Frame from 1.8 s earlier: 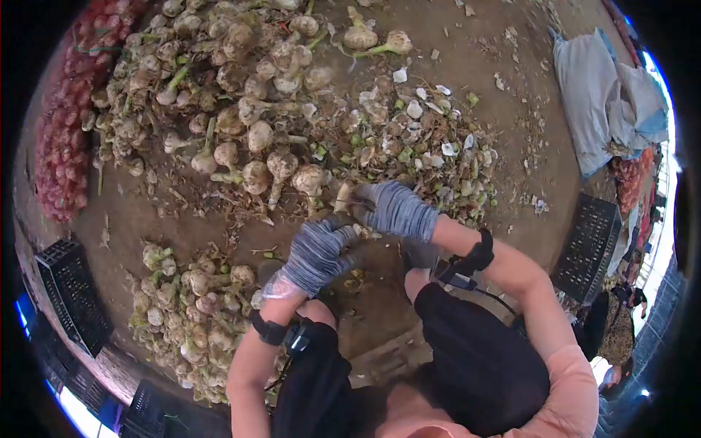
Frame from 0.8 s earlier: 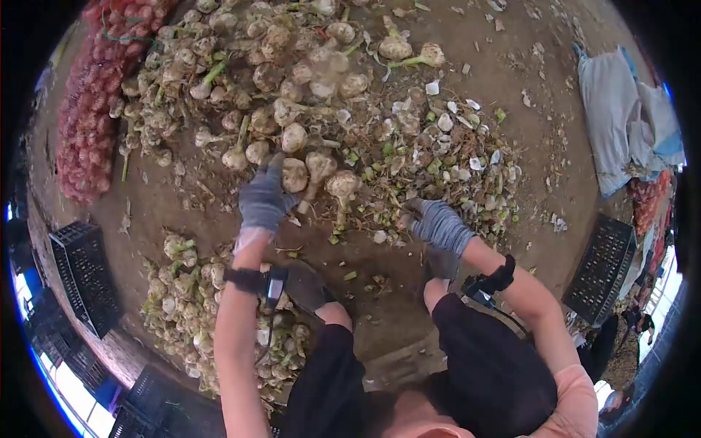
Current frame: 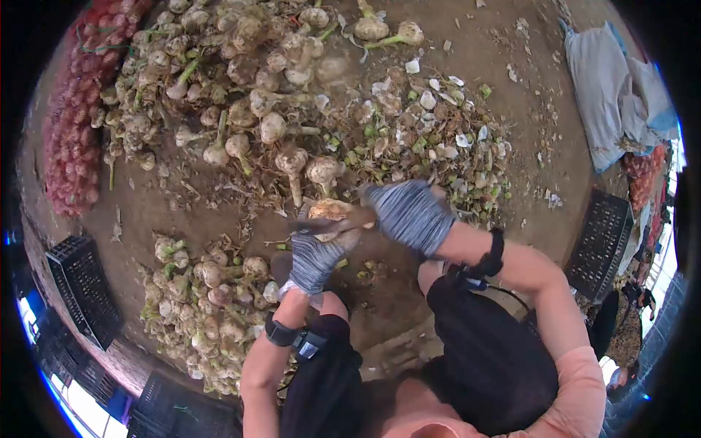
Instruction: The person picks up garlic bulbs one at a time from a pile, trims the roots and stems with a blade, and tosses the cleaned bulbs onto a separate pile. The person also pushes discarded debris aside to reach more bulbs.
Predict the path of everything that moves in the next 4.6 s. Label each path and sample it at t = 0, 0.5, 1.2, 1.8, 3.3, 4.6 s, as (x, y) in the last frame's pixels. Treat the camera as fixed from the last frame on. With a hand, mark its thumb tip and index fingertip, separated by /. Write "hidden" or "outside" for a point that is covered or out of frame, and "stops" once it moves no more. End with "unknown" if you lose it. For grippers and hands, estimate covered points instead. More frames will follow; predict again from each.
knife: (329, 224) (369, 190) (407, 188) (395, 191) (412, 185) (317, 223)
garlic bulb: (330, 214) (341, 223) hidden hidden hidden hidden
garlic bulb: (216, 155) (216, 155) (216, 155) (246, 201) (260, 238) hidden
garlic bulb: (238, 146) (238, 146) (238, 146) (238, 146) (238, 146) (319, 206)
left hand: (354, 243)/(330, 208) (371, 249)/(359, 235) (187, 273)/(174, 265) (249, 200)/(243, 186) (286, 258)/(279, 244) (334, 231)/(321, 205)
right hand: (385, 202)/(385, 193) (383, 204)/(386, 190) (410, 194)/(418, 188) (399, 201)/(400, 187) (418, 195)/(420, 182) (362, 211)/(362, 199)

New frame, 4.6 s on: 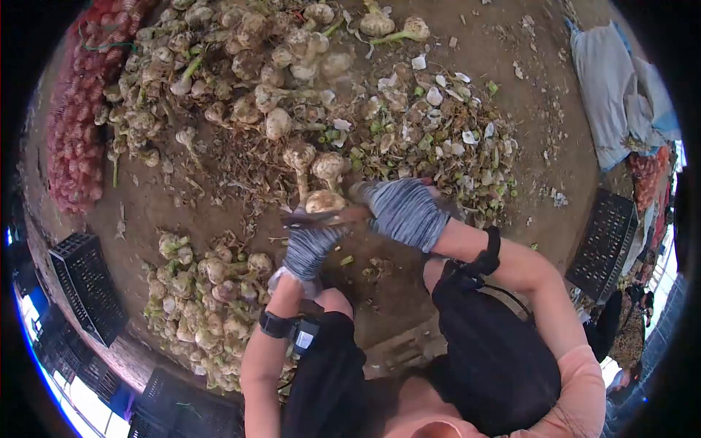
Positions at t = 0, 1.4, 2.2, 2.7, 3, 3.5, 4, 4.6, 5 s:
knife: (323, 219) (412, 188) (337, 204) (416, 173) (385, 182) (401, 184) (414, 188) (411, 187) (340, 214)
garlic bulb: (299, 154) (299, 154) (331, 191) (341, 220) (348, 217) (339, 212) hidden hidden hidden
garlic bulb: (329, 166) (329, 166) (329, 166) (329, 166) (329, 166) (329, 166) (329, 166) (332, 177) (345, 194)
left hand: (340, 228)/(327, 201) (201, 309)/(183, 300) (347, 206)/(330, 176) (350, 230)/(344, 203) (378, 240)/(365, 223) (361, 234)/(339, 186) (220, 350)/(196, 338) (349, 184)/(314, 161) (353, 206)/(338, 180)
right hand: (368, 208)/(368, 195) (415, 198)/(421, 188) (381, 200)/(384, 185) (438, 175)/(439, 159) (387, 193)/(392, 177) (406, 192)/(406, 181) (415, 191)/(418, 180) (411, 195)/(414, 183) (386, 211)/(381, 189)

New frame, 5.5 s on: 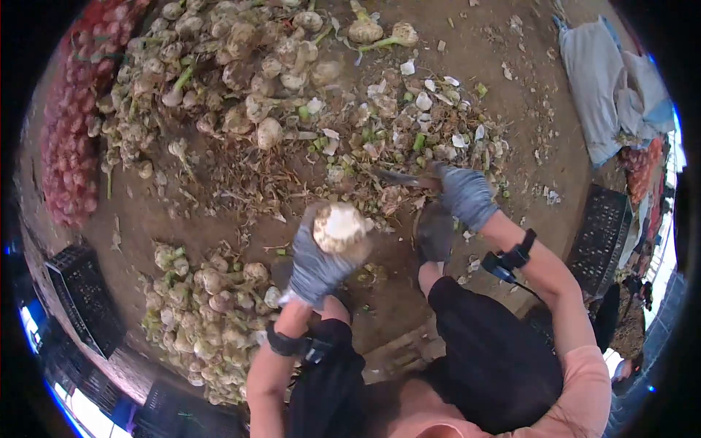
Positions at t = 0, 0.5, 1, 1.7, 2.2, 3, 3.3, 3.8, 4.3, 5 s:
knife: (407, 180) (375, 175) (414, 190) (401, 182) (318, 225) (354, 191) (379, 176) (354, 189) (332, 204) (294, 152)
small garlic bulb: (177, 148) (177, 148) (177, 148) (190, 156) (316, 206) (335, 214) (302, 220) (279, 246) (250, 258) hidden
garlic bulb: (269, 134) (269, 134) (269, 134) (269, 134) (269, 134) (269, 134) (269, 134) (269, 134) (269, 134) (274, 163)
left hand: (355, 234)/(341, 206) (366, 247)/(362, 233) (198, 347)/(191, 344) (208, 154)/(185, 149) (336, 216)/(320, 190) (357, 237)/(348, 228) (330, 232)/(320, 235) (276, 236)/(278, 245) (230, 245)/(243, 259) (252, 238)/(247, 218)
right hand: (433, 188)/(432, 176) (390, 190)/(394, 179) (411, 197)/(414, 185) (397, 191)/(398, 181) (361, 205)/(360, 198) (369, 197)/(370, 186) (391, 196)/(394, 183) (367, 205)/(373, 197) (333, 209)/(344, 200) (297, 189)/(301, 171)

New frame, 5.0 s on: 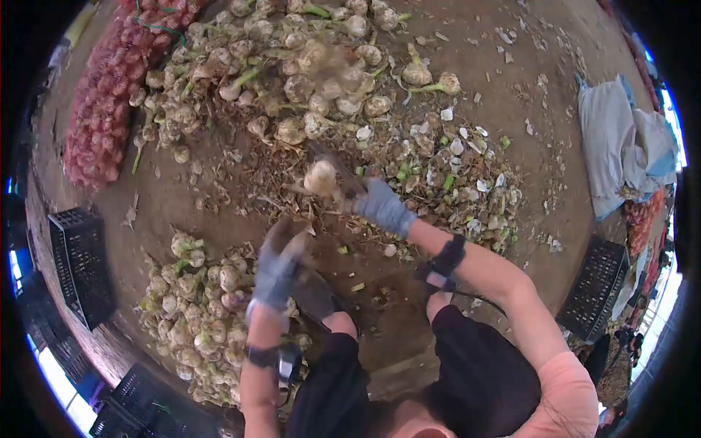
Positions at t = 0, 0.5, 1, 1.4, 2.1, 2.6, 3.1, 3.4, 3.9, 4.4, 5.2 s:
knife: (342, 172) (355, 237) (425, 209) (373, 242) (431, 216) (423, 203) (333, 121) (354, 165) (355, 229) (412, 206) (410, 136)
garlic bulb: (321, 177) (355, 221) (363, 241) (368, 229) (379, 238) (342, 245) hidden hidden hidden hidden hidden
garlic bulb: (315, 124) (315, 124) (315, 124) (315, 124) (315, 124) (315, 124) (318, 131) (335, 185) (358, 214) (369, 231) (228, 283)
left hand: (301, 239)/(292, 222) (372, 237)/(354, 209) (378, 255)/(369, 232) (386, 250)/(374, 227) (392, 254)/(382, 225) (360, 262)/(357, 253) (254, 296)/(224, 274) (352, 196)/(337, 182) (366, 221)/(363, 206) (396, 247)/(368, 210) (243, 294)/(230, 284)
right hand: (340, 205)/(343, 190) (398, 235)/(393, 216) (443, 214)/(442, 203) (409, 246)/(402, 224) (435, 224)/(437, 213) (422, 215)/(425, 210) (341, 141)/(343, 126) (360, 208)/(356, 188) (401, 216)/(398, 207) (422, 213)/(422, 201) (404, 147)/(407, 133)

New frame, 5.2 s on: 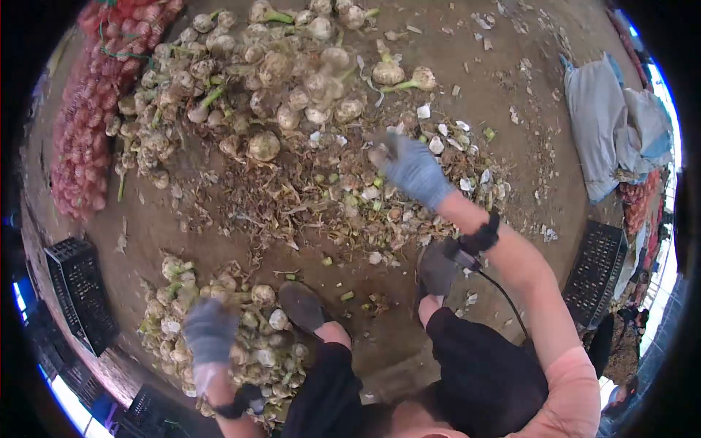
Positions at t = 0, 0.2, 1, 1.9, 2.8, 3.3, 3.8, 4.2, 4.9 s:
knife: (381, 142) (341, 81) (328, 245) (361, 220) (315, 117) (369, 218) (368, 209) (356, 214) (358, 91)
garlic bulb: hidden hidden (322, 229) (336, 252) hidden hidden hidden hidden hidden
garlic bulb: (319, 113) (319, 113) (319, 113) (319, 113) (308, 136) (321, 233) (336, 252) (336, 255) hidden
left hand: (231, 317)/(217, 308) (199, 336)/(178, 324) (350, 252)/(320, 216) (364, 267)/(351, 258) (246, 287)/(236, 272) (336, 241)/(319, 215) (358, 262)/(333, 235) (361, 266)/(348, 250) (188, 340)/(162, 328)
right hand: (375, 155)/(379, 139) (329, 97)/(339, 78) (367, 237)/(363, 218) (371, 233)/(380, 225) (311, 156)/(326, 142) (370, 232)/(371, 217) (403, 212)/(401, 204) (370, 226)/(368, 215) (352, 120)/(351, 101)

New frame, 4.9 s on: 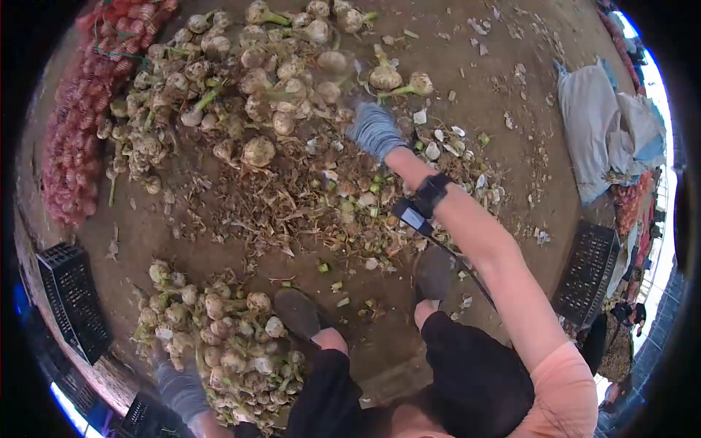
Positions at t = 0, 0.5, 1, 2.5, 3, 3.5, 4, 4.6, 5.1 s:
knife: (356, 96) (335, 163) (326, 260) (357, 77) (361, 184) (327, 250) (358, 207) (432, 70) (389, 175)
garlic bulb: (343, 114) (329, 215) (332, 238) hidden hidden hidden hidden hidden hidden
garlic bulb: (328, 92) (328, 92) (328, 92) (337, 95) (331, 213) (338, 231) (338, 253) hidden hidden
garlic bulb with green stem: (421, 84) (421, 84) (421, 84) (421, 84) (421, 84) (421, 84) (421, 84) (423, 84) (370, 183)
left hand: (185, 351)/(158, 339) (354, 231)/(316, 191) (345, 267)/(342, 245) (201, 318)/(179, 306) (351, 219)/(329, 195) (355, 246)/(347, 227) (361, 267)/(348, 261) (184, 339)/(164, 328) (360, 244)/(318, 200)
right hand: (349, 125)/(349, 106) (345, 201)/(343, 189) (371, 244)/(369, 233) (360, 98)/(364, 88) (362, 225)/(355, 207) (375, 230)/(371, 222) (374, 225)/(377, 216) (429, 94)/(444, 88) (374, 197)/(380, 164)

